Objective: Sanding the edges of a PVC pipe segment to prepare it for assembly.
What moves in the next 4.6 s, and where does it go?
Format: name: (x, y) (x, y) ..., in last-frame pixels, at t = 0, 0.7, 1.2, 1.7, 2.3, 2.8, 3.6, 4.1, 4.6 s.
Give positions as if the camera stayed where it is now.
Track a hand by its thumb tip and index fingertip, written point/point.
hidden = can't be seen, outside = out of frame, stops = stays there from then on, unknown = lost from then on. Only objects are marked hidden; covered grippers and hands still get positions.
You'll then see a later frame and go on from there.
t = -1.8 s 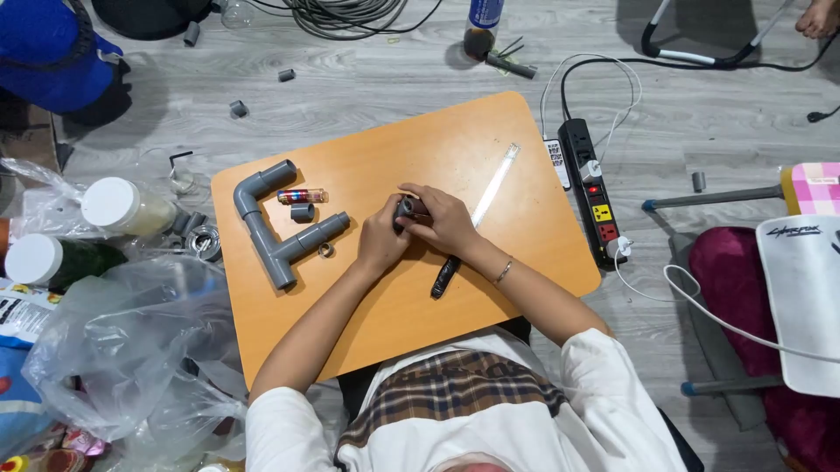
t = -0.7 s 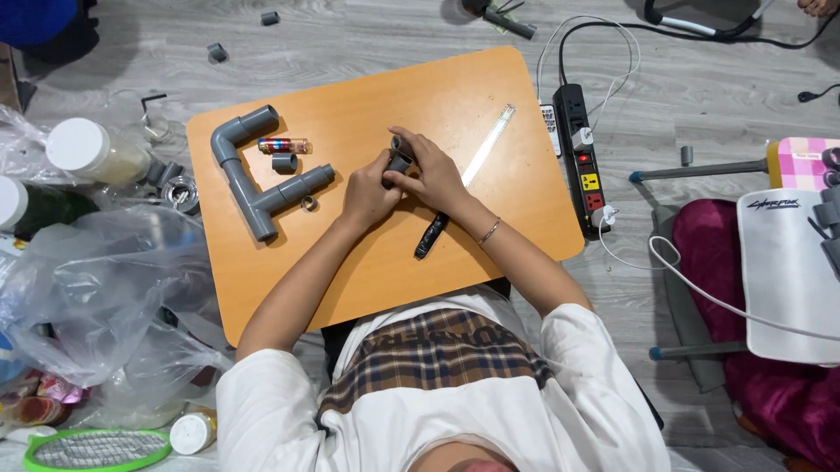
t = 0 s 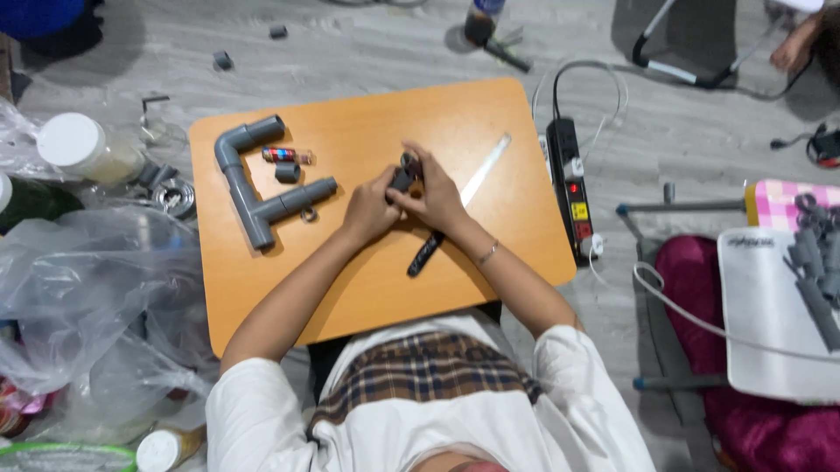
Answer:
left hand: (404, 197)/(404, 176) (397, 197)/(400, 180) (401, 197)/(400, 177) (409, 200)/(403, 176) (407, 201)/(406, 181) (404, 203)/(403, 188) (394, 199)/(395, 197) (397, 202)/(398, 189) (405, 193)/(406, 167)
right hand: (385, 196)/(404, 142) (388, 195)/(397, 150) (392, 188)/(398, 149) (378, 218)/(400, 130) (385, 209)/(393, 147) (385, 204)/(394, 149) (384, 202)/(392, 153) (386, 198)/(394, 156) (394, 186)/(404, 141)

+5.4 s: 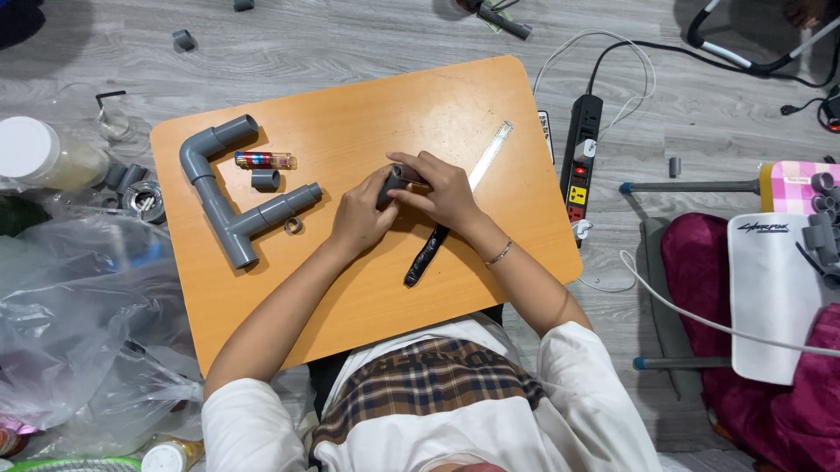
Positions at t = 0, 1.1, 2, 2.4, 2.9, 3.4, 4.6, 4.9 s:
tube wrapped in brown sandpaper: (406, 174) (411, 181) (411, 192) (412, 189) (414, 180) (410, 181) (402, 189) (402, 192)
left hand: (395, 198)/(394, 172) (406, 206)/(399, 183) (400, 202)/(397, 172) (399, 203)/(398, 176) (407, 206)/(401, 188) (407, 205)/(400, 189) (399, 198)/(394, 184) (402, 200)/(396, 182)
right hand: (389, 193)/(390, 154) (389, 204)/(386, 173) (384, 195)/(385, 164) (385, 201)/(382, 167) (387, 203)/(386, 191) (389, 202)/(381, 167) stops

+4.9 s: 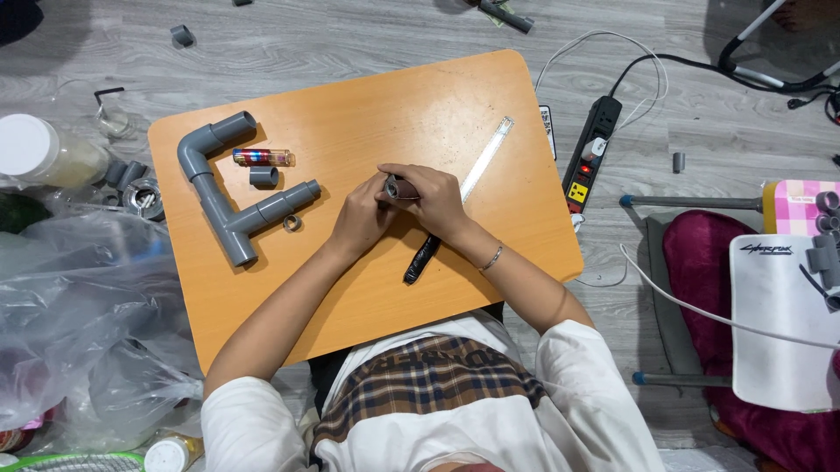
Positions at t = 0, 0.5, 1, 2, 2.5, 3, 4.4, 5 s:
short gray PVC pipe segment: (387, 195) (390, 193) (392, 195) (395, 200) (395, 199) (395, 195) (406, 215) (404, 210)
tube wrapped in brown sandpaper: (402, 190) (405, 192) (408, 189) (413, 197) (413, 197) (412, 204) (422, 204) (420, 200)
left hand: (402, 198)/(396, 180) (397, 199)/(394, 176) (395, 200)/(393, 180) (394, 212)/(397, 177) (397, 210)/(399, 177) (394, 209)/(396, 180) (416, 223)/(410, 203) (410, 218)/(406, 199)
right hand: (380, 194)/(381, 167) (381, 195)/(384, 169) (385, 197)/(379, 171) (391, 228)/(378, 168) (393, 218)/(380, 164) (391, 217)/(379, 169) (400, 238)/(374, 198) (398, 230)/(372, 187)

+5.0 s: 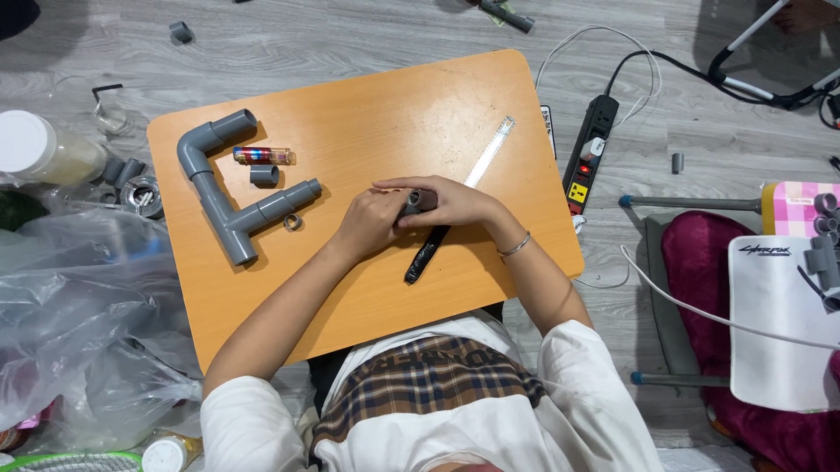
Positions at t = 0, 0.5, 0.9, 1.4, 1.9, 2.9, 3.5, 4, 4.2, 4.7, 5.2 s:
short gray PVC pipe segment: (406, 210) (391, 197) (395, 190) (396, 192) (398, 193) (402, 208) (401, 208) (400, 202) (400, 199) (399, 194) (398, 191)
tube wrapped in brown sandpaper: (423, 199) (408, 196) (406, 200) (406, 207) (406, 205) (423, 188) (422, 191) (419, 195) (419, 193) stops
left hand: (412, 218)/(408, 199) (403, 204)/(395, 177) (393, 205)/(389, 163) (392, 213)/(392, 168) (389, 213)/(395, 168) (413, 217)/(405, 195) (415, 216)/(406, 195) (409, 209)/(403, 193) (402, 207)/(401, 188) stops
right hand: (400, 229)/(375, 186) (391, 204)/(375, 164) (394, 208)/(386, 149) (395, 218)/(385, 149) (398, 218)/(387, 151) (405, 206)/(377, 189) (406, 213)/(377, 191) (396, 219)/(376, 179) (396, 215)/(378, 179) (396, 207)/(392, 173) (394, 205)/(394, 170)

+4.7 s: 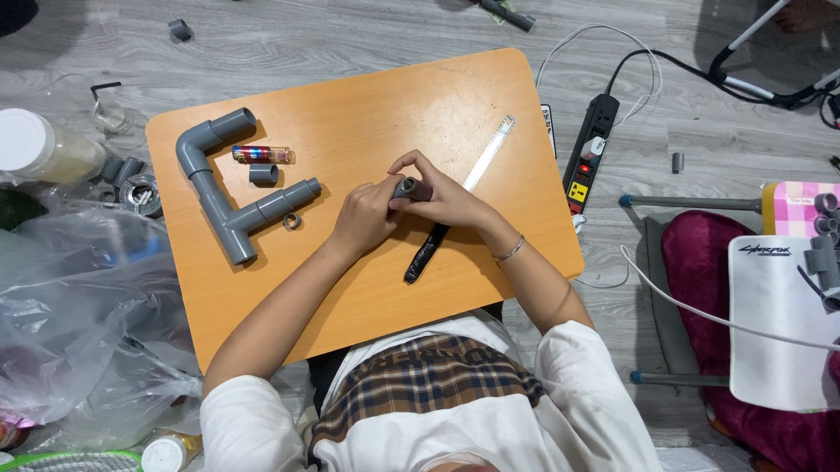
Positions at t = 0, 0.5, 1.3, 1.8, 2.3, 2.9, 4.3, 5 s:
right hand: (397, 206)/(393, 172) (394, 205)/(394, 169) (393, 202)/(390, 172) (392, 208)/(388, 179) (391, 208)/(369, 183) (399, 208)/(376, 183) (389, 220)/(377, 163) (393, 217)/(375, 165)

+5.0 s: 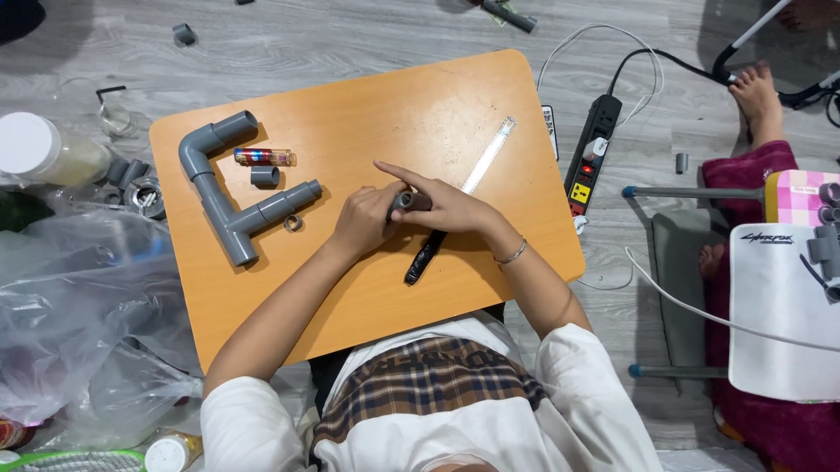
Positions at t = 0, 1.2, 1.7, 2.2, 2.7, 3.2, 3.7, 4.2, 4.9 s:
tube wrapped in brown sandpaper: (415, 202) (411, 196) (419, 196) (421, 188) (426, 179) (414, 183) stops
right hand: (393, 219)/(375, 166) (418, 175)/(397, 149) (432, 179)/(410, 143) (435, 171)/(420, 133) (413, 165)/(418, 156) (409, 171)/(426, 178) (412, 170)/(434, 186) (419, 163)/(431, 190) (410, 172)/(427, 188)

